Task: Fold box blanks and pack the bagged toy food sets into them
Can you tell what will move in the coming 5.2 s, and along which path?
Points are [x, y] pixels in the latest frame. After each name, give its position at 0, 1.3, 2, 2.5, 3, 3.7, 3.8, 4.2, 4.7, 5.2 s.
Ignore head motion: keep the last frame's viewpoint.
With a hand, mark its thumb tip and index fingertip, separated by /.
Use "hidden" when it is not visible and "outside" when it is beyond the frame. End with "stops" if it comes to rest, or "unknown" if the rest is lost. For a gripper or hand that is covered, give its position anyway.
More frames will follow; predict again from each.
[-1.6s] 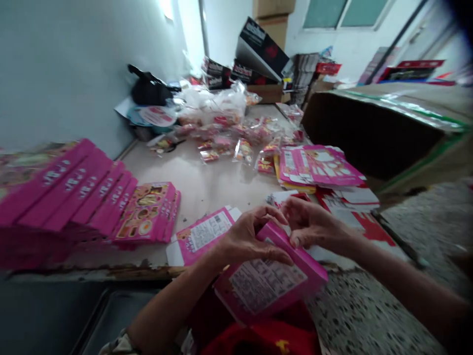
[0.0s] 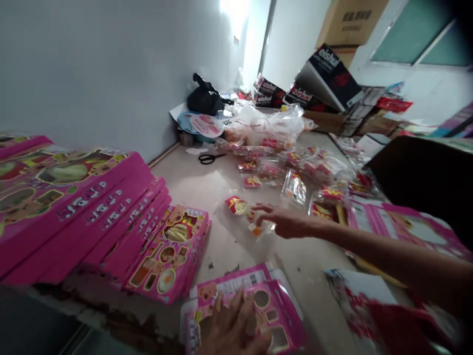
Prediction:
pink toy food box: [248, 318] [263, 316] [273, 331] [269, 312] outside outside outside outside outside outside
clear bag of toy food: [246, 214] outside outside outside [326, 322] [315, 340] hidden hidden hidden hidden
left hand: [245, 341]/[275, 326] outside/[295, 284] outside/[325, 313] outside/[330, 301] outside/[289, 305] outside/[290, 352] outside outside outside outside
right hand: [273, 226]/[253, 220] outside outside outside outside/[348, 310] outside outside outside outside outside

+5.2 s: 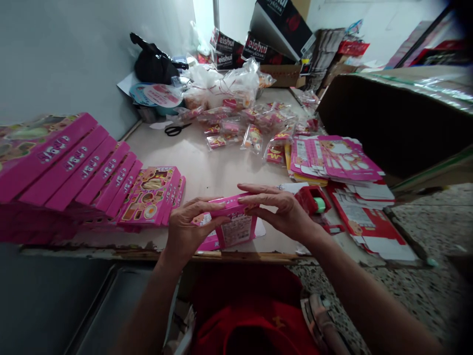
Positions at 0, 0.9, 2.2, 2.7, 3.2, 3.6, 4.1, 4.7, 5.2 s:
pink toy food box: [235, 223] [266, 285] [279, 289] [200, 219] [183, 196] stops
pink toy food box: [209, 242] [209, 242] [209, 242] [209, 242] [209, 242] [227, 231] [238, 208] [260, 229] [264, 235]
left hand: [228, 220]/[222, 209] [273, 246]/[267, 246] [323, 264]/[305, 250] [181, 239]/[191, 209] [171, 229]/[181, 206] [230, 230]/[228, 214] [243, 203]/[234, 202] [261, 233]/[246, 233] [258, 238]/[252, 237]
right hand: [250, 212]/[238, 202] [336, 219]/[338, 224] [315, 255]/[324, 256] [287, 248]/[290, 250] [260, 245]/[262, 245] [261, 232]/[262, 226] [256, 214]/[268, 207] [258, 230]/[258, 228] [252, 252]/[243, 246]

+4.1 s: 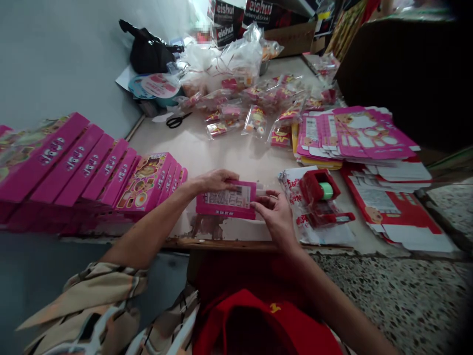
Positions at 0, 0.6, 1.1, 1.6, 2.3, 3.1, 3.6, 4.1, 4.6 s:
pink toy food box: [226, 199] [248, 220] [249, 228] [237, 224] [248, 231] [231, 249] [233, 243] [232, 241] [234, 246]
left hand: [239, 193]/[230, 193] [254, 224]/[241, 223] [253, 228]/[249, 227] [259, 210]/[251, 211] [230, 195]/[212, 182] [221, 212]/[219, 202] [227, 219]/[223, 208] [229, 205]/[225, 210] [232, 221]/[226, 217]
right hand: [251, 204]/[266, 196] [253, 220]/[254, 217] [246, 242]/[239, 236] [247, 223]/[244, 219] [251, 210]/[260, 177] [240, 208]/[241, 199] [237, 207]/[235, 209] [236, 207]/[240, 209] [249, 232]/[240, 214]

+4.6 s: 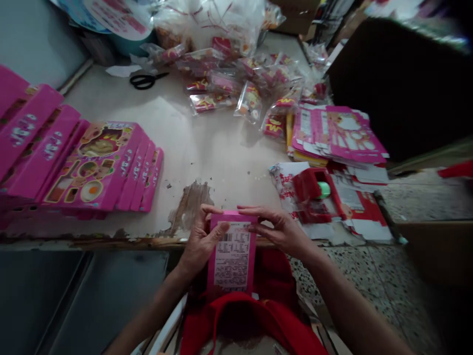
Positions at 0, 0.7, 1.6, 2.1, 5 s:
pink toy food box: [232, 254] [253, 256] [280, 272] [264, 275] [191, 158]
left hand: [227, 222]/[218, 216] [250, 212]/[251, 212] [314, 223]/[296, 226] [301, 266]/[283, 221] [214, 185]/[158, 116]
right hand: [247, 234]/[236, 214] [338, 211]/[339, 216] [342, 252]/[343, 258] [285, 240]/[288, 217] [261, 136]/[266, 126]

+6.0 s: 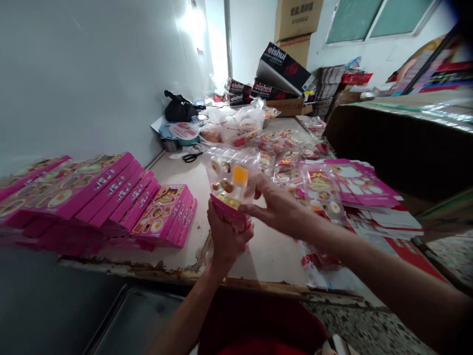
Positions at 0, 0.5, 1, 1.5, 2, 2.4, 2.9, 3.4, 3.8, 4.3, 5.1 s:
pink toy food box: hidden hidden [232, 224] [229, 231] [229, 241] [231, 250] [231, 258] [236, 256] [263, 304] [268, 311] [294, 342]
clear bag of toy food: [232, 177] [232, 192] [227, 199] [228, 213] hidden hidden hidden hidden hidden hidden hidden
right hand: [241, 202]/[248, 190] [248, 200]/[246, 209] [235, 204]/[241, 192] [242, 221]/[241, 211] [247, 226]/[245, 209] [240, 231]/[233, 222] [245, 245]/[233, 233] [305, 239]/[305, 202] [338, 250]/[338, 257] [357, 274]/[355, 281] [325, 307]/[300, 278]

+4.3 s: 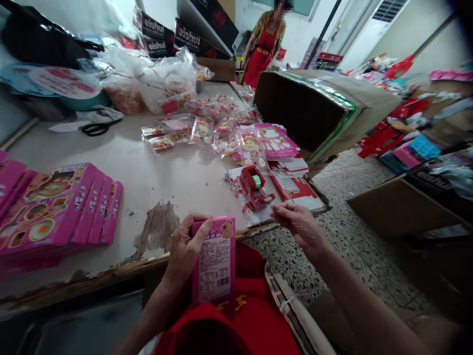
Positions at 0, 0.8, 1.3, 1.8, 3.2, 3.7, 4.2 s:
pink toy food box: [214, 259] [235, 270] [226, 274] [44, 178] hidden hidden hidden
clear bag of toy food: [251, 148] [251, 148] [251, 148] [251, 148] [246, 136] [202, 152] [202, 152]
left hand: [211, 222]/[210, 227] [233, 211]/[241, 223] [249, 248]/[233, 235] [5, 224]/[13, 195] [276, 162]/[276, 160] [259, 148]/[258, 148] [277, 126]/[274, 129]
right hand: [273, 204]/[273, 210] [253, 235]/[235, 222] [237, 241]/[227, 219] [226, 221]/[230, 219] [278, 144]/[291, 136] [279, 145]/[287, 149] [278, 149]/[284, 148]

